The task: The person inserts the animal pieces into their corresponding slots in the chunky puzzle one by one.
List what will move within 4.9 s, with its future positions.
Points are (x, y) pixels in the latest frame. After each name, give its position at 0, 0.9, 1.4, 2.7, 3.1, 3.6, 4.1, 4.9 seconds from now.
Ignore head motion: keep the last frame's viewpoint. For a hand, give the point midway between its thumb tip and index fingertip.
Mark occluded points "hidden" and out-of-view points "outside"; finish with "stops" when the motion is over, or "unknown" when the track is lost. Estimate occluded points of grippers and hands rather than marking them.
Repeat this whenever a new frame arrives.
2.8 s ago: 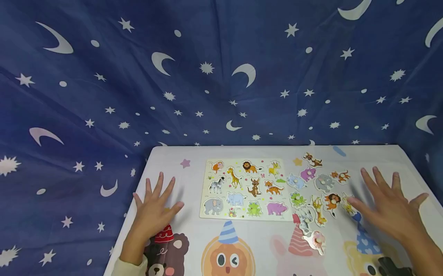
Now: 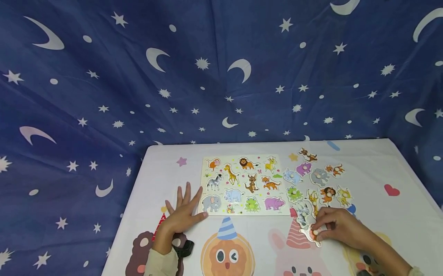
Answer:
orange monkey puzzle piece: (313, 233) (313, 233) (313, 232) (249, 185) (235, 177) (223, 170) (215, 167) (211, 165)
right hand: (314, 234) (314, 232) (313, 230) (249, 185) (236, 176) (223, 170) (215, 167) (212, 164)

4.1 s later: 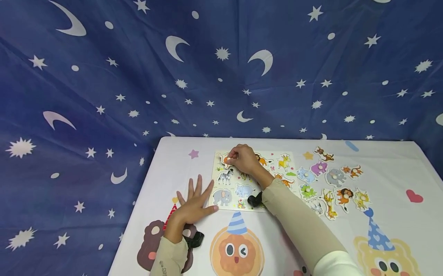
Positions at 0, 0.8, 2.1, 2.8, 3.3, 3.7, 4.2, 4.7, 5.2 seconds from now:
right hand: (227, 161) (224, 158) (227, 157) (250, 152) (283, 161) (300, 170) (317, 178) (324, 190) (326, 198)

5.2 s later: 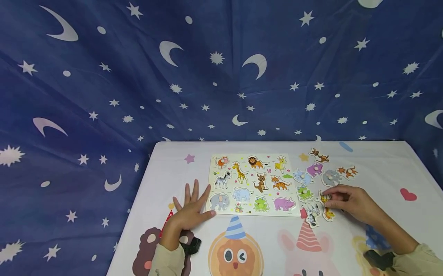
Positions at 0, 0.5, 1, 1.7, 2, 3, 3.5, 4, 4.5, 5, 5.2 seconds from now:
yellow giraffe puzzle piece: (327, 208) (327, 207) (325, 206) (322, 203) (322, 204) (324, 204) (303, 192) (273, 185) (253, 180) (243, 176) (242, 175)
right hand: (323, 199) (324, 205) (324, 207) (323, 202) (323, 202) (322, 201) (302, 192) (271, 183) (252, 178) (242, 174) (239, 173)

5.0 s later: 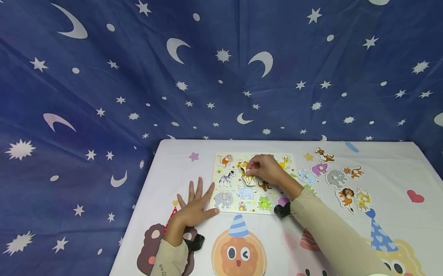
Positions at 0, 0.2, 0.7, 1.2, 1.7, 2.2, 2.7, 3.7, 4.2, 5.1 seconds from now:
right hand: (246, 173) (243, 171) (242, 170) (242, 169) (242, 170) (242, 170) (243, 166) (305, 158) (335, 173) (344, 195)

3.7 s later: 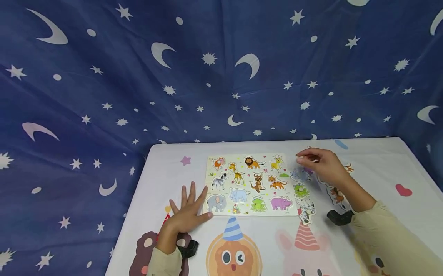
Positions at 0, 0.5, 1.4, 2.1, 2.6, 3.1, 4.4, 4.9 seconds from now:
brown-maned lion puzzle piece: (337, 196) (337, 196) (338, 195) (337, 197) (335, 196) (333, 197) (326, 195) (312, 187)
right hand: (296, 158) (326, 171) (336, 192) (333, 197) (331, 196) (330, 199) (325, 197) (312, 188)

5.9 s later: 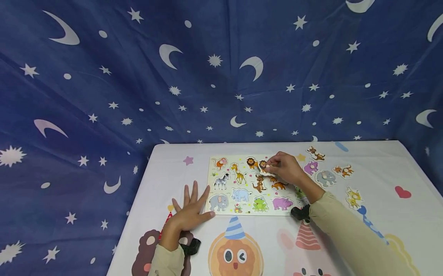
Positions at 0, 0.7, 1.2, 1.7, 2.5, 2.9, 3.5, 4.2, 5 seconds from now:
brown-maned lion puzzle piece: (266, 167) (253, 162) stops
right hand: (265, 168) (253, 162) (253, 162) (253, 163) (252, 162) (252, 163) (252, 163) (255, 160) (300, 157)

